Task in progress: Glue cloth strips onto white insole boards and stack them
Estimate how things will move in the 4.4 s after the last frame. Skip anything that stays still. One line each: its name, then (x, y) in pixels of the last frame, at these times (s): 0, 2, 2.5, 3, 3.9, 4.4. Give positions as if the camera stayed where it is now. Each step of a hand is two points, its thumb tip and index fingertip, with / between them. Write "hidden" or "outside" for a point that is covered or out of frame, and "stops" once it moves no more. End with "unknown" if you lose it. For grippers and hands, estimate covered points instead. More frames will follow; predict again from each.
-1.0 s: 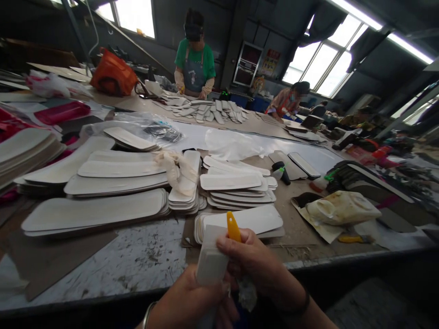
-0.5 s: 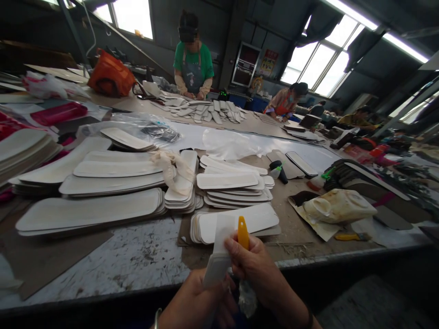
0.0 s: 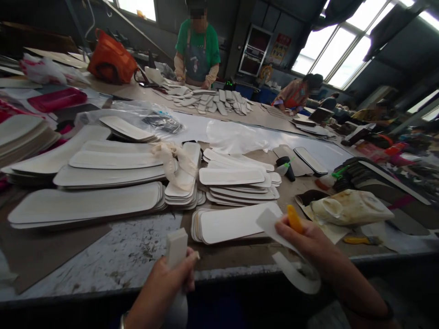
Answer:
yellow-handled glue brush: (296, 227) (274, 213) (272, 212) (293, 219) (312, 225) (300, 230)
bundle of cloth strips: (176, 265) hidden hidden hidden (173, 240) (173, 243)
white cloth strip: (292, 256) (228, 229) (227, 231) (234, 228) (245, 220) (232, 227)
white insole board: (239, 223) (239, 223) (239, 223) (247, 224) (247, 220) (234, 226)
right hand: (273, 224)/(283, 237) (272, 217)/(273, 218) (272, 217)/(272, 218) (291, 217)/(284, 220) (289, 214)/(296, 217) (282, 218)/(287, 230)

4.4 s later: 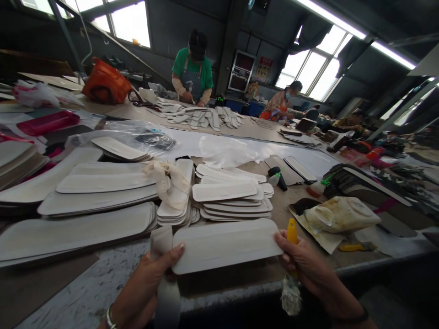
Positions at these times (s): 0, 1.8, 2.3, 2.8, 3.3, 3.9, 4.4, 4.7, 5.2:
yellow-handled glue brush: (292, 243) (296, 249) (277, 177) (273, 231) (240, 242) (284, 233) (282, 250) (246, 267) (254, 249)
bundle of cloth strips: (165, 270) hidden hidden hidden (172, 279) (173, 266) (172, 254) (174, 253) (175, 263)
white cloth strip: (226, 245) (219, 250) (231, 184) (232, 189) (232, 189) hidden hidden hidden hidden
white insole board: (226, 246) (219, 252) (228, 186) stops
white insole board: hidden hidden (260, 232) (244, 240) (233, 246) (228, 248) (226, 251) (227, 252) (240, 249)
right hand: (274, 232)/(280, 243) (274, 234)/(275, 246) (263, 178)/(274, 187) (279, 208)/(267, 222) (233, 233)/(237, 239) (277, 227)/(278, 231) (272, 247)/(268, 240) (241, 263)/(233, 258) (247, 242)/(243, 246)

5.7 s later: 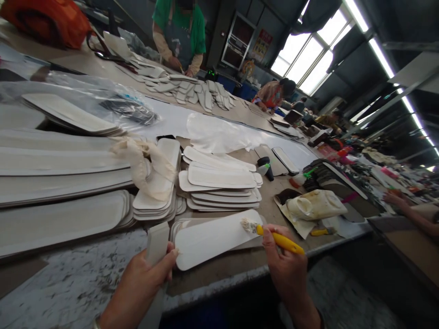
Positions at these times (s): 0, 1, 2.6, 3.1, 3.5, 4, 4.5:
yellow-handled glue brush: (273, 237) (222, 266) hidden hidden (280, 252) (208, 220) (193, 218)
bundle of cloth strips: (156, 256) (156, 266) hidden hidden hidden (151, 259) (151, 252)
white insole board: (218, 238) (225, 231) (223, 228) stops
white cloth strip: hidden hidden hidden hidden (240, 291) (242, 255) (225, 248)
right hand: (267, 229)/(264, 229) (224, 265)/(218, 264) unknown

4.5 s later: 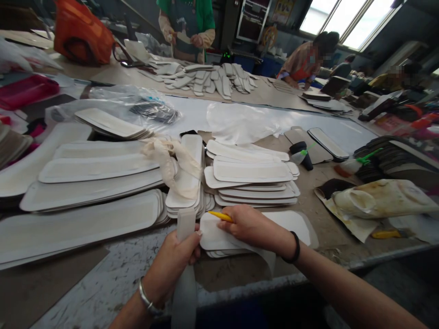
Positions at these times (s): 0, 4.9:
yellow-handled glue brush: (222, 217) (330, 210)
bundle of cloth strips: (185, 251) (186, 223)
white insole board: (254, 230) (245, 203)
white cloth strip: (261, 251) (245, 202)
left hand: (207, 230)/(203, 239) (212, 203)/(201, 222)
right hand: (220, 224)/(225, 229) (310, 196)/(312, 210)

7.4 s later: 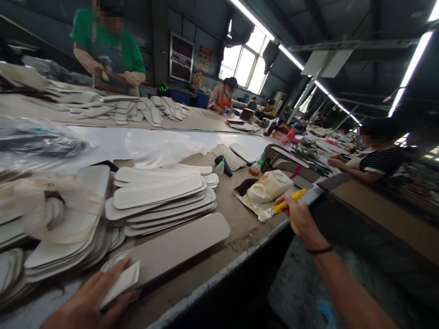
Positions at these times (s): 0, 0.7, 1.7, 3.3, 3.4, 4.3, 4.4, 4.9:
yellow-handled glue brush: (283, 205) (225, 213) (160, 256) (201, 261) (211, 250) (227, 229) (225, 229) (144, 278)
bundle of cloth strips: (122, 283) (86, 278) (71, 305) hidden hidden hidden (60, 317) outside
white insole board: (175, 247) (163, 234) (163, 263) hidden hidden hidden (159, 262) (163, 257)
left hand: (124, 284)/(127, 257) (97, 268)/(113, 250) (103, 292)/(97, 309) unknown
right hand: (282, 189)/(278, 200) (224, 210)/(217, 211) (157, 239)/(162, 250) (192, 254)/(190, 255) (200, 248)/(198, 248) (220, 224)/(220, 228) (219, 225)/(220, 228) (118, 282)/(120, 296)

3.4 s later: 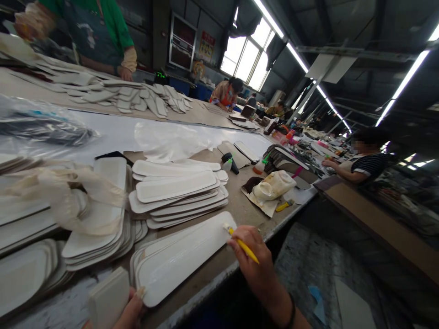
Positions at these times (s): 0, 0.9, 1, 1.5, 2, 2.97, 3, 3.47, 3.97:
yellow-handled glue brush: (241, 243) (251, 225) (250, 225) (199, 267) (187, 290) (203, 245) (198, 246) (163, 249) (163, 257)
bundle of cloth strips: hidden hidden (108, 300) outside outside outside outside (107, 316) (115, 306)
white cloth strip: hidden hidden hidden hidden hidden (213, 282) (206, 279) (194, 267) (199, 272)
right hand: (230, 242)/(228, 242) (245, 221)/(244, 224) (245, 222)/(244, 224) (180, 270)/(177, 282) (153, 305)/(165, 303) (190, 259)/(200, 265) (186, 261)/(196, 266) (160, 265)/(171, 261) (167, 268)/(175, 259)

